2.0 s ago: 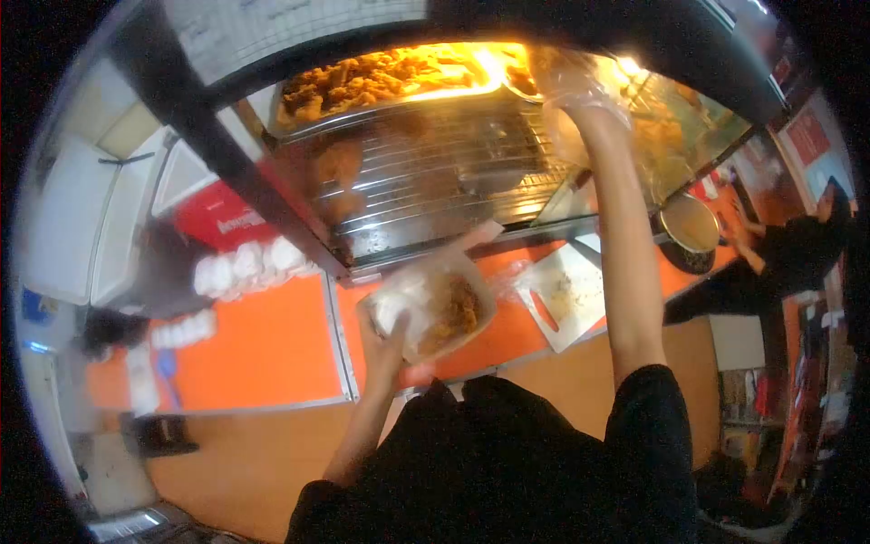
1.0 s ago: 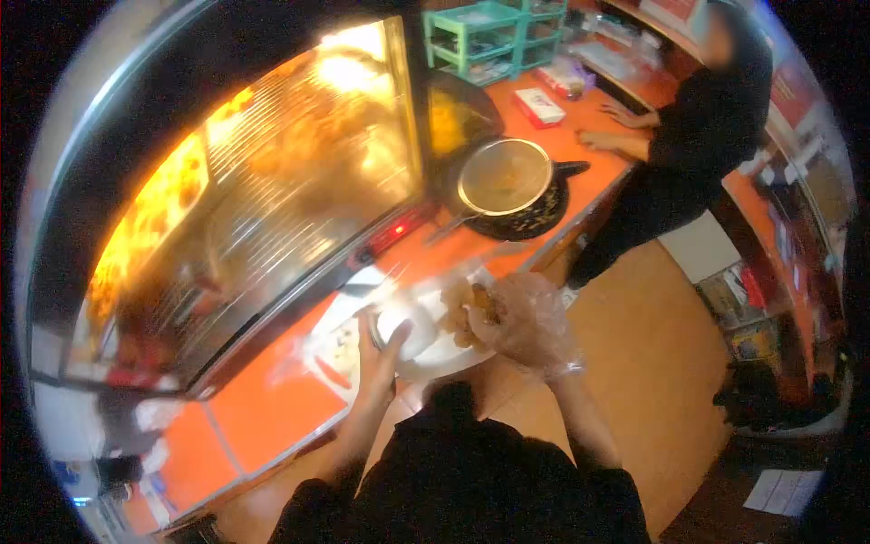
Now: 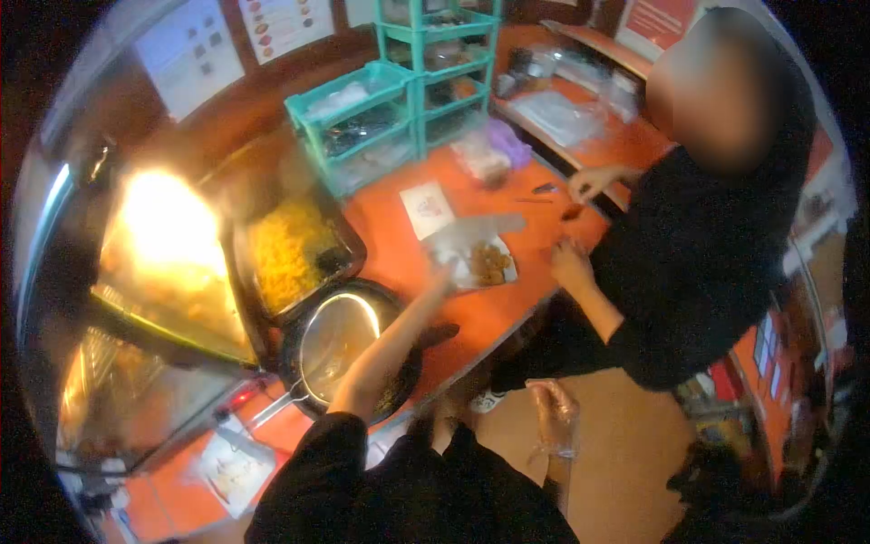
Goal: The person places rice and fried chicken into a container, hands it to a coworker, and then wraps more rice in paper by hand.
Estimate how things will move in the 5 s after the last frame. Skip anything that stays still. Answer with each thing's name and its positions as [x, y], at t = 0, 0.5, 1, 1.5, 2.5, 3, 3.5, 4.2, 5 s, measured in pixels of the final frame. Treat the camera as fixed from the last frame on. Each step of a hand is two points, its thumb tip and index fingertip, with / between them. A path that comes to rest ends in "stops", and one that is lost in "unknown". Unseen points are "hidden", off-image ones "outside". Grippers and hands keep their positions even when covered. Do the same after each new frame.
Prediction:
white takeout box: [473, 253] [452, 256] [430, 260] [430, 260] hidden hidden hidden hidden hidden
fried chicken piece: [491, 261] [442, 290] hidden hidden hidden hidden hidden hidden hidden
clear plastic bag: [197, 469] [197, 469] [197, 469] [185, 472] [79, 470] stops
left hand: [453, 258]/[437, 249] [411, 305]/[419, 290] [240, 533]/[237, 529] [171, 487]/[163, 479] unknown
right hand: [539, 387]/[534, 385] [531, 295]/[525, 291] [200, 490]/[200, 482] [166, 477]/[165, 471] [94, 481]/[93, 479] [97, 486]/[96, 480] [128, 504]/[127, 494] [233, 472]/[238, 447] [210, 463]/[211, 448]

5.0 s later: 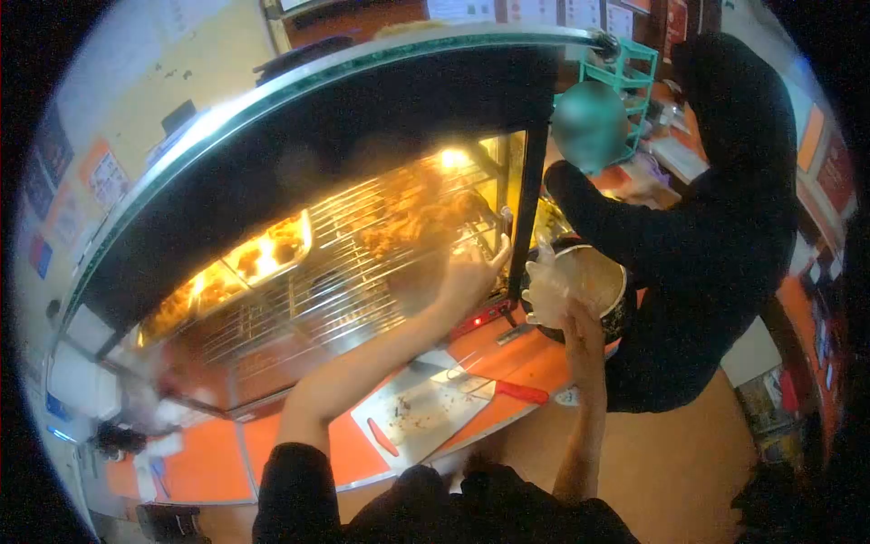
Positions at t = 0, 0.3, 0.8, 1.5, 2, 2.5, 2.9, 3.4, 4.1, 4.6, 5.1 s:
sliding glass warmer door: [415, 252] [411, 251] [372, 270] [370, 278] hidden hidden hidden hidden hidden hidden hidden
paper-wrapped rice ball: [175, 442] [175, 442] [175, 442] [175, 442] [175, 442] [175, 442] [181, 450] [85, 407] [131, 343] [126, 351] [126, 351]
paper-wrapped rice ball: [167, 446] [167, 446] [167, 446] [167, 446] [167, 446] [167, 446] [167, 446] [181, 451] [131, 441] [95, 430] [122, 360]
left hand: [483, 262]/[511, 236] [483, 262]/[513, 238] [451, 287]/[456, 265] [513, 321]/[511, 297] [311, 526]/[312, 525] [214, 529]/[214, 527] [165, 473]/[160, 463] [184, 457]/[176, 436] [149, 453]/[146, 440] [94, 435]/[91, 423] [100, 430]/[100, 423]
right hand: [565, 314]/[562, 303] [563, 306]/[560, 293] [530, 243]/[531, 228] [480, 259]/[488, 248] [241, 518]/[243, 517] [190, 460]/[185, 445] [188, 462]/[182, 447] [92, 420]/[89, 400] [138, 354]/[132, 335] [88, 384]/[91, 375] [121, 375]/[120, 356]

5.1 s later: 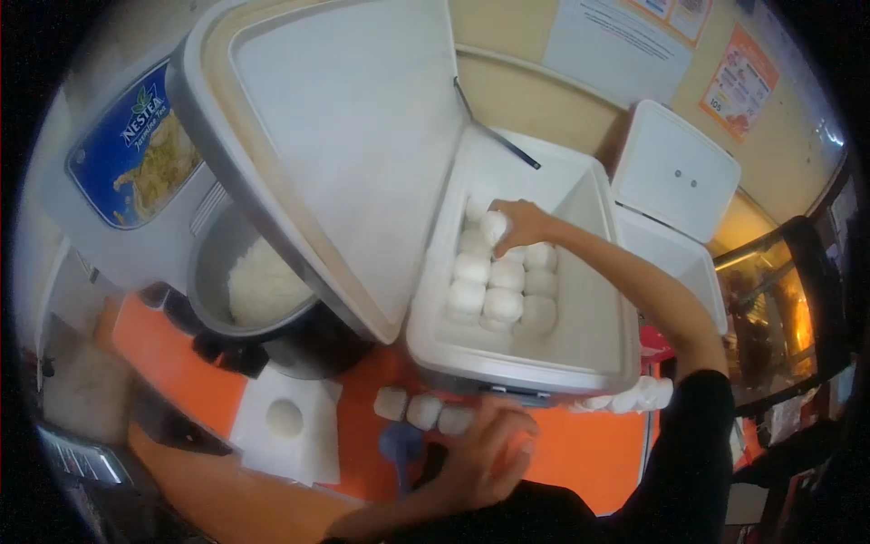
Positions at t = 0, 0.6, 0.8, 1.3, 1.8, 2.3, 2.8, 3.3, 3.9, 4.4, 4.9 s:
paper-wrapped rice ball: [495, 227] [477, 231] stops
paper-wrapped rice ball: [457, 419] [460, 421] [468, 429] [491, 364] [470, 261] [464, 259] [475, 257] stops
paper-wrapped rice ball: [424, 411] [424, 411] [424, 411] [424, 411] [424, 411] [422, 410] [501, 436] [474, 285] [464, 284] [471, 289] [471, 289]
paper-wrapped rice ball: [391, 403] [391, 403] [391, 403] [391, 403] [391, 403] [391, 403] [391, 403] [391, 403] [397, 402] [396, 403] [519, 239]
left hand: [526, 441]/[533, 417] [466, 422]/[477, 399] [469, 439]/[479, 420] [524, 363]/[491, 300] [468, 461]/[469, 448] [424, 429]/[450, 402] [516, 446]/[498, 396] [435, 415]/[441, 404] [402, 417]/[402, 387] [407, 401]/[394, 384] [537, 348]/[525, 306]
right hand: [497, 259]/[492, 216] [469, 251]/[469, 211] [472, 241]/[481, 204] [530, 448]/[533, 348] [477, 285]/[470, 241] [466, 279]/[461, 235] [573, 507]/[522, 409] [479, 308]/[478, 264] [464, 304]/[459, 265] [487, 321]/[477, 299] [533, 276]/[514, 229]

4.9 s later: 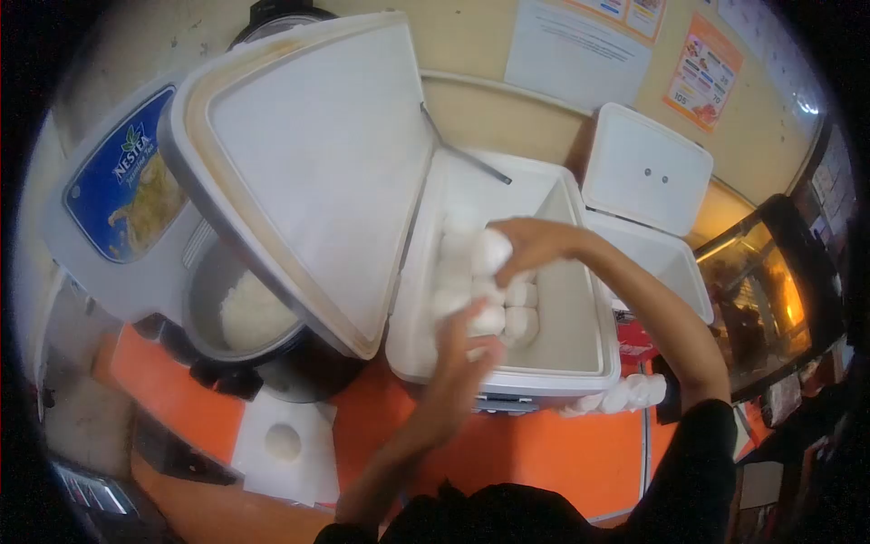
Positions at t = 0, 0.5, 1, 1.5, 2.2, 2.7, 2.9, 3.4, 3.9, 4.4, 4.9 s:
paper-wrapped rice ball: [489, 253] [493, 234] [491, 222] [491, 222] hidden hidden hidden hidden hidden hidden hidden
left hand: [504, 353]/[492, 315] [470, 490]/[489, 470] outside/[410, 518] unknown
right hand: [502, 287]/[483, 244] [490, 250]/[494, 217] [493, 220]/[499, 190] [413, 536]/[410, 528] [313, 501]/[310, 491] [315, 495]/[314, 489] [304, 494]/[305, 488] [296, 490]/[300, 485] [293, 488]/[293, 485] [296, 487]/[293, 486] [305, 485]/[302, 477]

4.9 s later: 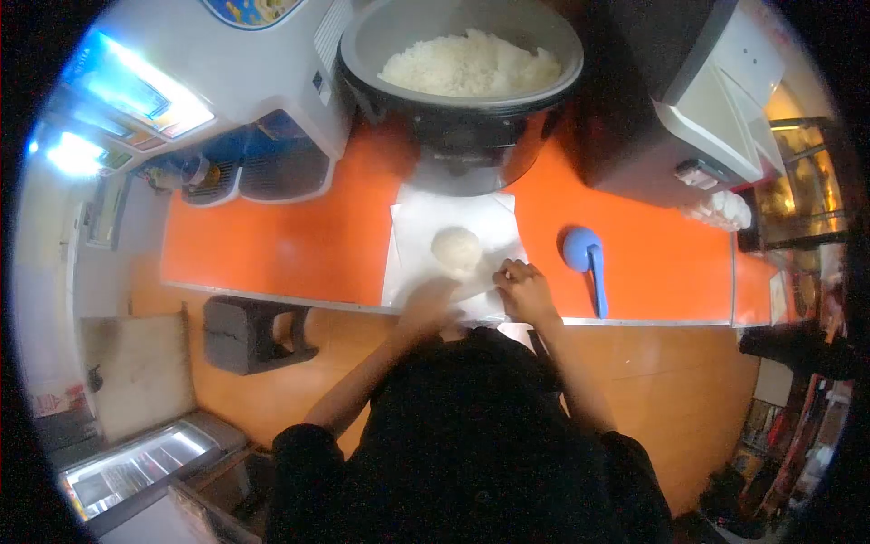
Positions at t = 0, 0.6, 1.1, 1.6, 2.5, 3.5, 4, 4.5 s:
left hand: [455, 295]/[453, 287] [414, 249]/[408, 268] [413, 293]/[415, 303] [417, 260]/[426, 250] [461, 293]/[465, 271] [437, 271]/[434, 265] [463, 275]/[447, 256] [472, 263]/[463, 250]
right hand: [504, 292]/[499, 282] [509, 240]/[514, 241] [472, 286]/[463, 256] [468, 289]/[459, 259] [483, 284]/[478, 267] [481, 252]/[478, 243] [486, 281]/[488, 245] [489, 273]/[477, 236]

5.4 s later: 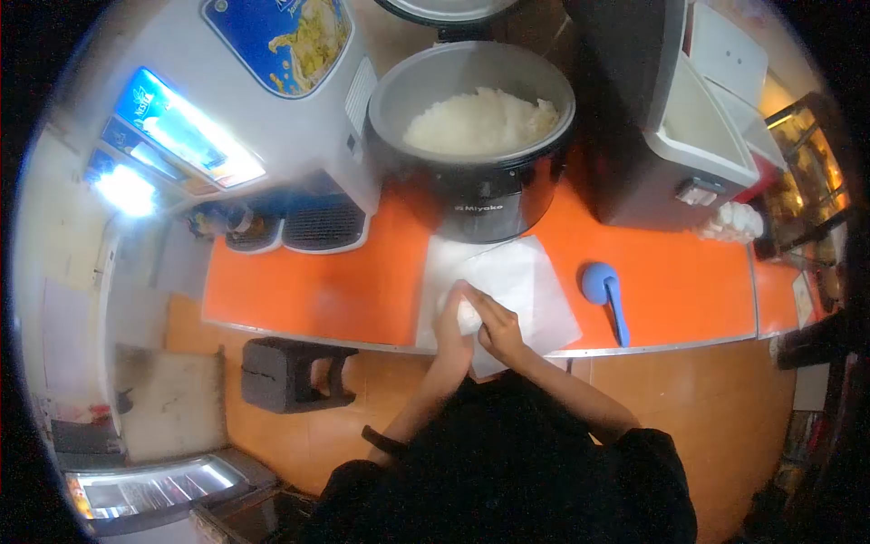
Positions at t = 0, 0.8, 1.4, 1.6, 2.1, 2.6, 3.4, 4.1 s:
blue rice scoop: [601, 287] [604, 283] [472, 85] [457, 95] [450, 122] [463, 151] [451, 157] [496, 135]
rice portion with white wrapping paper: [468, 316] [380, 294] [376, 303] stops
scoopful of white rice: hidden hidden hidden hidden hidden [462, 156] [450, 164] [489, 137]
left hand: [468, 316]/[462, 287] [397, 287]/[369, 282] [456, 321]/[446, 269] [468, 253]/[424, 218] [481, 188]/[423, 172] [477, 195]/[426, 173] [483, 197]/[436, 179] [481, 197]/[431, 183]
right hand: [485, 318]/[469, 288] [608, 315]/[623, 301] [485, 81]/[487, 73] [474, 93]/[473, 86] [463, 111]/[462, 108] [490, 135]/[492, 129] [474, 136]/[470, 127] [520, 111]/[519, 105]

